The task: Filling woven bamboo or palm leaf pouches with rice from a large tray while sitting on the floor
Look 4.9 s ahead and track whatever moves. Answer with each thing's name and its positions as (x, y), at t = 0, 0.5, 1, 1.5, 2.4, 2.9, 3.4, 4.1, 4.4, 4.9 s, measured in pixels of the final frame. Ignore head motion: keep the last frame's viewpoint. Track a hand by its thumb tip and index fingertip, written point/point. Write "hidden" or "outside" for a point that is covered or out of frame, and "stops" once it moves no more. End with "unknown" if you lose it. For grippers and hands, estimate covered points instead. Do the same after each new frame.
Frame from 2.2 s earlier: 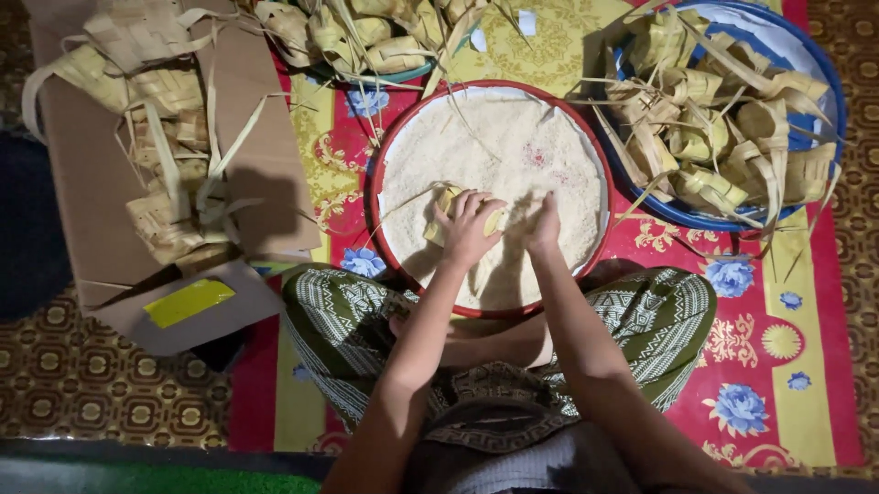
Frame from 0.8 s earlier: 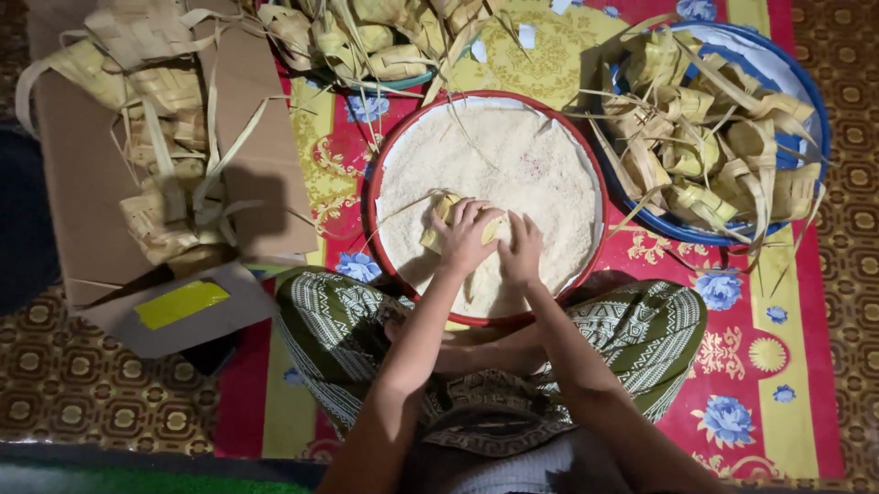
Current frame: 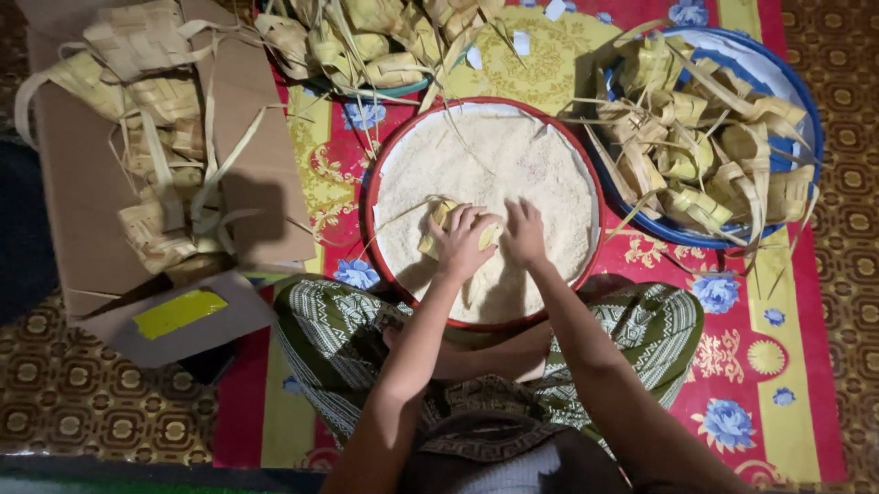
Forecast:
right hand: (503, 231)/(505, 199) (516, 192)/(507, 201) (521, 226)/(523, 228) (521, 219)/(524, 215) (500, 235)/(505, 199) (537, 196)/(528, 201) (482, 295)/(504, 237) (515, 188)/(509, 184) (504, 224)/(511, 221) (523, 185)/(518, 187)

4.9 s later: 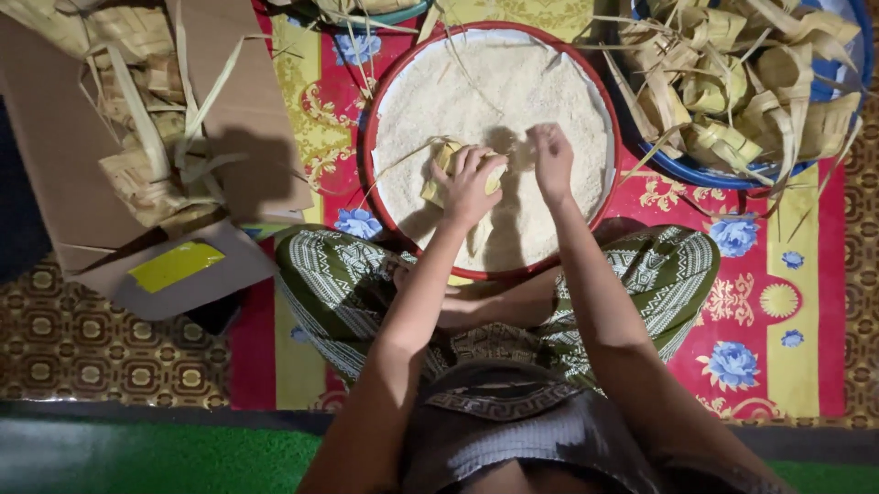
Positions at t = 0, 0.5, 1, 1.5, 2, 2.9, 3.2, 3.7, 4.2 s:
right hand: (536, 124)/(529, 126) (526, 170)/(546, 167) (520, 195)/(528, 161) (544, 142)/(541, 151) (509, 178)/(516, 151) (505, 194)/(521, 168) (514, 180)/(522, 170) (552, 122)/(533, 125) (538, 166)/(532, 171)

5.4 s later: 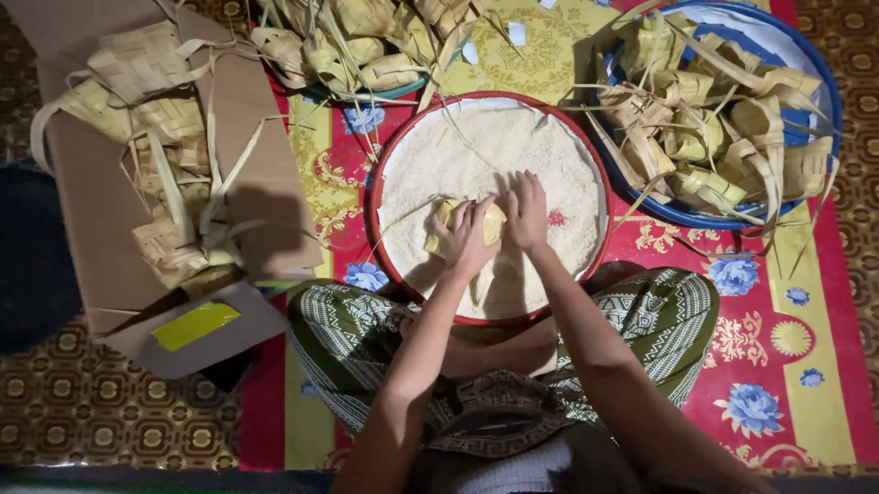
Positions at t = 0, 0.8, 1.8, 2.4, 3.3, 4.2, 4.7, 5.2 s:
left hand: (497, 242)/(492, 197) (492, 238)/(489, 210) (493, 228)/(468, 193) (506, 237)/(502, 202) (504, 236)/(496, 208) (500, 240)/(499, 215) stops
right hand: (509, 191)/(516, 170) (529, 209)/(523, 213) (492, 225)/(478, 215) (499, 239)/(507, 212) (508, 208)/(512, 195) (506, 215)/(515, 203) (529, 189)/(519, 203) (533, 210)/(519, 221)

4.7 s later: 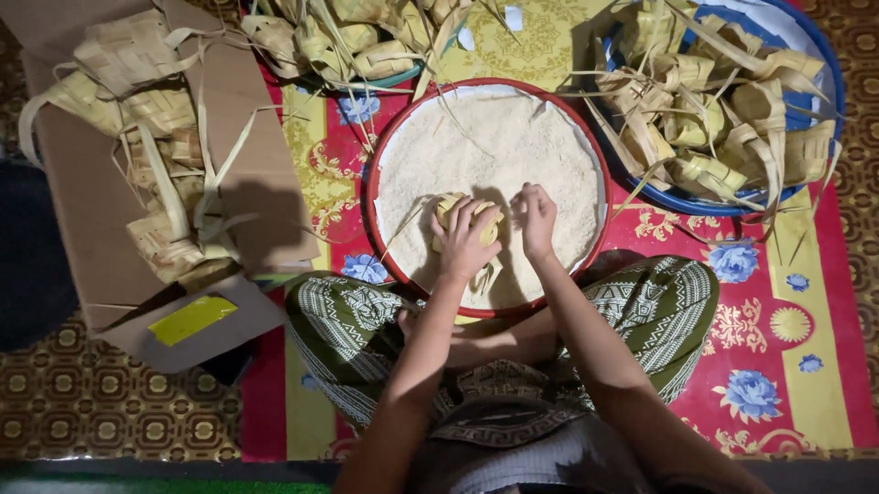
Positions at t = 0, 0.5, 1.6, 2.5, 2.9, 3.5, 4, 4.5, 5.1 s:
right hand: (528, 181)/(518, 195) (532, 202)/(518, 213) (546, 174)/(536, 201) (535, 181)/(527, 203) (531, 237)/(535, 200) (523, 200)/(526, 196) (524, 240)/(534, 229) (498, 208)/(485, 180) (514, 199)/(516, 186)

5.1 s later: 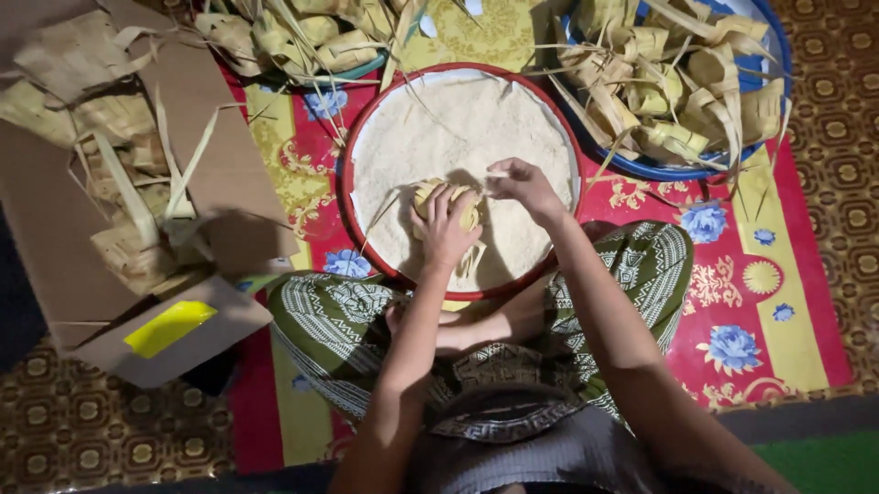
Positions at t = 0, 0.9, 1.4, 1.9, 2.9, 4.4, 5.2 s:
right hand: (489, 182)/(489, 169) (501, 216)/(501, 199) (477, 191)/(479, 179) (502, 210)/(503, 200) (479, 188)/(480, 175) (502, 218)/(507, 196) (465, 194)/(454, 170)

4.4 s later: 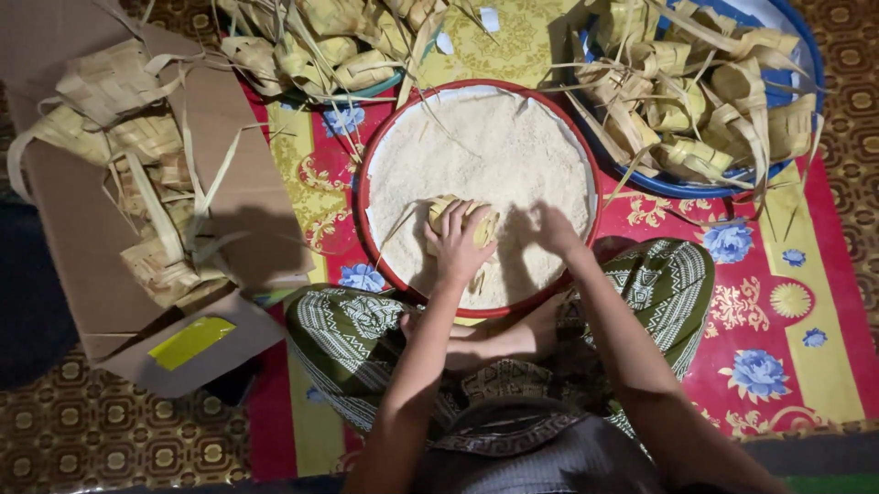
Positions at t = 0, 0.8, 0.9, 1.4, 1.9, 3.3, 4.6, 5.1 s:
right hand: (522, 236)/(528, 213) (484, 211)/(473, 186) (495, 231)/(483, 201) (501, 205)/(502, 198) (515, 233)/(523, 232) (516, 245)/(521, 221) (506, 238)/(524, 218) (507, 254)/(519, 226)

